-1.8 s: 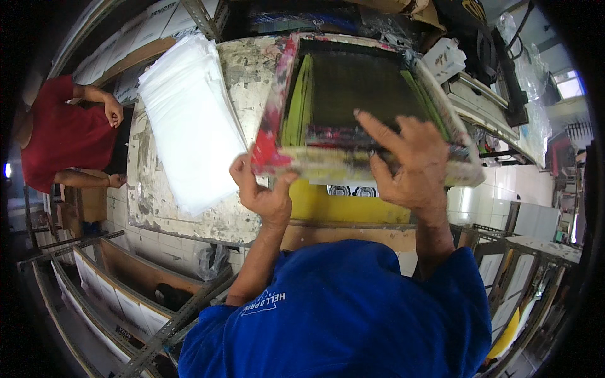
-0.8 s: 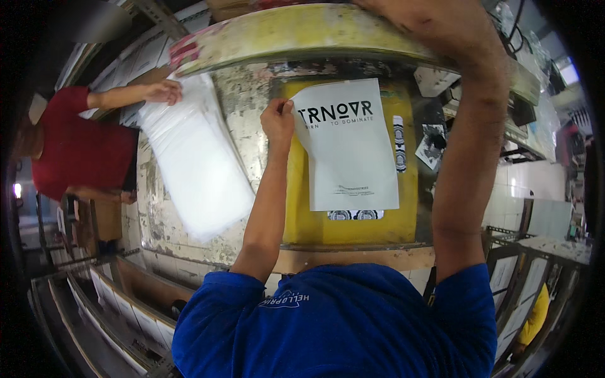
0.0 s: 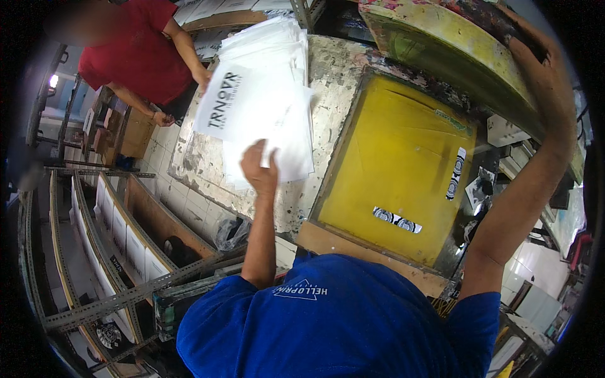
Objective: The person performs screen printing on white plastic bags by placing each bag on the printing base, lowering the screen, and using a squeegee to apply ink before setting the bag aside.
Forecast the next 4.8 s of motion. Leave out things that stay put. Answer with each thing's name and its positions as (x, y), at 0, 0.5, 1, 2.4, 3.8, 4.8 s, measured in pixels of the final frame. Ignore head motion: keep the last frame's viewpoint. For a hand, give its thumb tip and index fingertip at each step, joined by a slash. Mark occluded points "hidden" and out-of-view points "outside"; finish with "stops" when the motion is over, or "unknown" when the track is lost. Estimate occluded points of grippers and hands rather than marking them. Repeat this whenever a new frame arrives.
screen printing frame: (458, 61) (461, 62) (484, 75) (483, 85) (415, 148) (410, 148)
ink-stained red squeegee: (482, 19) (487, 19) hidden hidden (408, 190) (433, 81)
white plastic bag: hidden (287, 124) (387, 140) (414, 161) hidden hidden
left hand: (274, 149)/(262, 140) (323, 162)/(323, 156) (409, 193)/(418, 174) (402, 200)/(401, 166) (344, 216)/(334, 188) (344, 220)/(332, 192)
right hand: (515, 43)/(511, 24) (507, 41)/(506, 11) (511, 39)/(508, 11) (503, 37)/(500, 11) (404, 198)/(403, 169) (437, 86)/(433, 66)

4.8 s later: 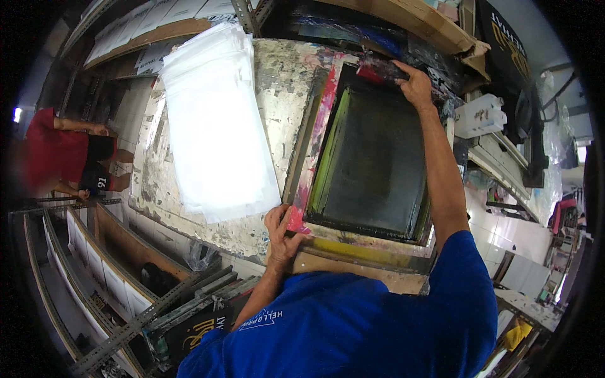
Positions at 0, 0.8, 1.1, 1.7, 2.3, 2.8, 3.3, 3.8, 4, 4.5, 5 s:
screen printing frame: (373, 153) (419, 160) (461, 119) (484, 106) (438, 65) (429, 63) (465, 87) (479, 107) (463, 95) (462, 105) (443, 116)
ink-stained red squeegee: (395, 77) (423, 178) (476, 82) (490, 61) (474, 26) (472, 18) hidden hidden hidden hidden hidden
white plastic bag: hidden (387, 235) (387, 235) (404, 175) (265, 146) (108, 234) (108, 234) (108, 234) (108, 234) hidden hidden
white plastic bag: hidden hidden hidden hidden hidden (221, 149) (315, 158) (379, 164) (379, 165) (385, 168) (387, 176)
left hand: (311, 234)/(295, 208) (315, 185)/(259, 147) (338, 97)/(328, 80) (349, 98)/(347, 95) (185, 137)/(184, 136) (274, 194)/(268, 187) (345, 203)/(339, 171) (382, 218)/(397, 186) (380, 221)/(395, 189) (361, 199)/(359, 163) (357, 190)/(336, 142)
right hand: (400, 83)/(395, 62) (436, 202)/(435, 155) (507, 106)/(493, 46) (521, 73)/(500, 26) (510, 58)/(495, 24) (507, 53)/(505, 28) (508, 52)/(493, 13) (528, 65)/(499, 28) (507, 41)/(489, 14) (513, 46)/(500, 17) (495, 110)/(486, 65)

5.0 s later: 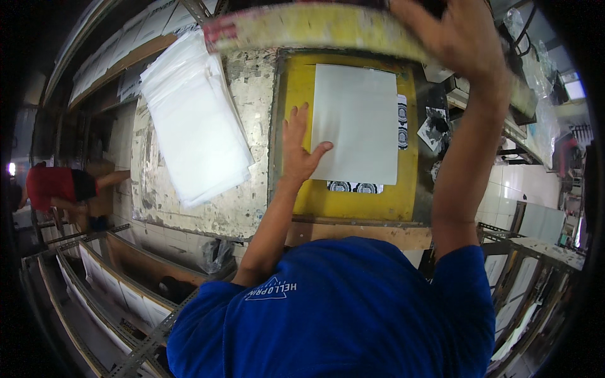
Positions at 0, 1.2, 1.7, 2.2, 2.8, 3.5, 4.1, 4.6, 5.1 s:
screen printing frame: (359, 33) (351, 114) (346, 110) (351, 115) (361, 35) outside outside (366, 2) (366, 6)
ink-stained red squeegee: hidden (359, 78) (356, 41) (358, 107) outside outside outside outside outside
white plastic bag: (354, 124) (354, 124) (354, 124) (354, 124) (354, 124) (357, 122) (208, 124) (191, 143) (191, 143)
left hand: (333, 148)/(302, 107) (301, 204)/(282, 182) (302, 204)/(282, 183) (302, 202)/(275, 178) (275, 69)/(266, 62) (298, 68)/(296, 67) (158, 167)/(157, 168) (237, 162)/(229, 156) (251, 164)/(243, 157)
right hand: (400, 6)/outside (359, 84)/(348, 58) (356, 46)/(345, 29) (370, 116)/(363, 81) (406, 12)/outside outside outside outside outside

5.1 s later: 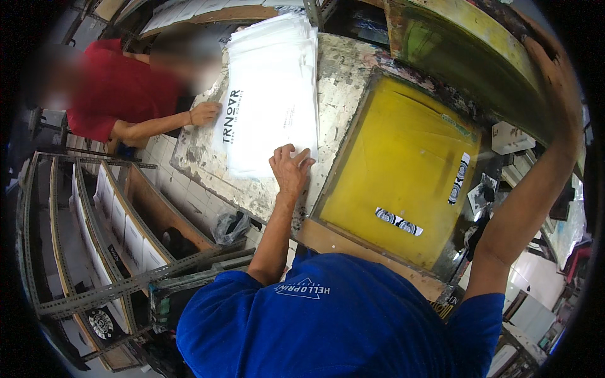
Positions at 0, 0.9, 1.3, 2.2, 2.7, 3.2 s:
screen printing frame: (473, 66) (485, 67) (496, 79) (466, 122) (420, 157) (418, 157)
ink-stained red squeegee: (510, 24) hidden hidden (493, 100) (408, 211) (434, 134)
white plastic bag: hidden (349, 150) (366, 154) (430, 175) stops
left hand: (312, 161)/(307, 151) (367, 181)/(365, 155) unknown
right hand: (540, 62)/(537, 37) (521, 37)/(515, 9) (522, 33)/(512, 9) (502, 118)/(502, 79) (403, 213)/(404, 188) (431, 138)/(432, 111)

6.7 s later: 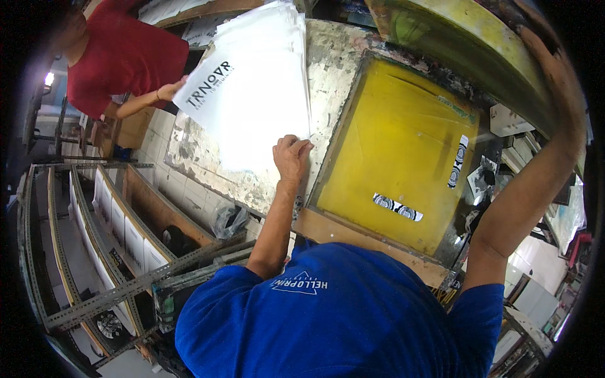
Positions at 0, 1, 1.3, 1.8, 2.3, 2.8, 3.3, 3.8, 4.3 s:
screen printing frame: (463, 52) (482, 55) (494, 61) (492, 69) (483, 75) (426, 139) (418, 136) stops
ink-stained red squeegee: (515, 17) hidden hidden hidden hidden (416, 183) (417, 162) (439, 88) (446, 73)
white plastic bag: (269, 113) (360, 125) (408, 130) (415, 147) (421, 149) hidden hidden hidden hidden
left hand: (313, 149)/(307, 142) (388, 164)/(391, 141) (421, 176)/(432, 157) (421, 196)/(434, 178) (426, 181)/(430, 143) (347, 204)/(333, 166) (344, 201)/(333, 173) (344, 204)/(332, 175) (345, 206)/(332, 177)
right hand: (523, 36)/(520, 10) (515, 24)/outside unknown

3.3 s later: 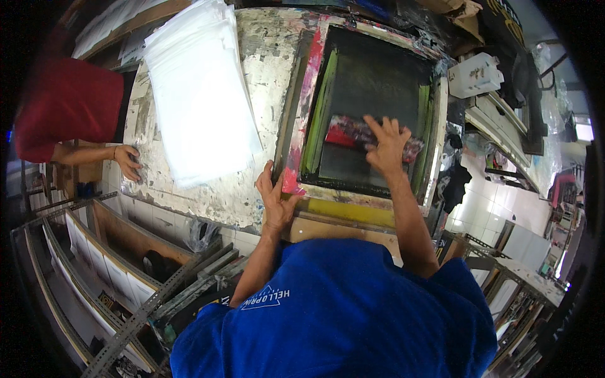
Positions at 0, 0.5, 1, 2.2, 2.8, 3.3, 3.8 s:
screen printing frame: (371, 112) (368, 111) (368, 113) (468, 31) (437, 6) (417, 3) (421, 7)
ink-stained red squeegee: (373, 139) (385, 56) (392, 40) hidden hidden outside outside
white plastic bag: hidden hidden hidden (368, 129) (340, 113) (211, 105) (141, 98)
left hand: (305, 194)/(287, 169) (306, 197)/(287, 171) (307, 199)/(287, 173) (341, 61)/(336, 51) (268, 63)/(268, 64) (149, 143)/(151, 145) (255, 143)/(248, 139)
right hand: (371, 148)/(367, 116) (381, 61)/(376, 35) (393, 46)/(390, 23) outside unknown

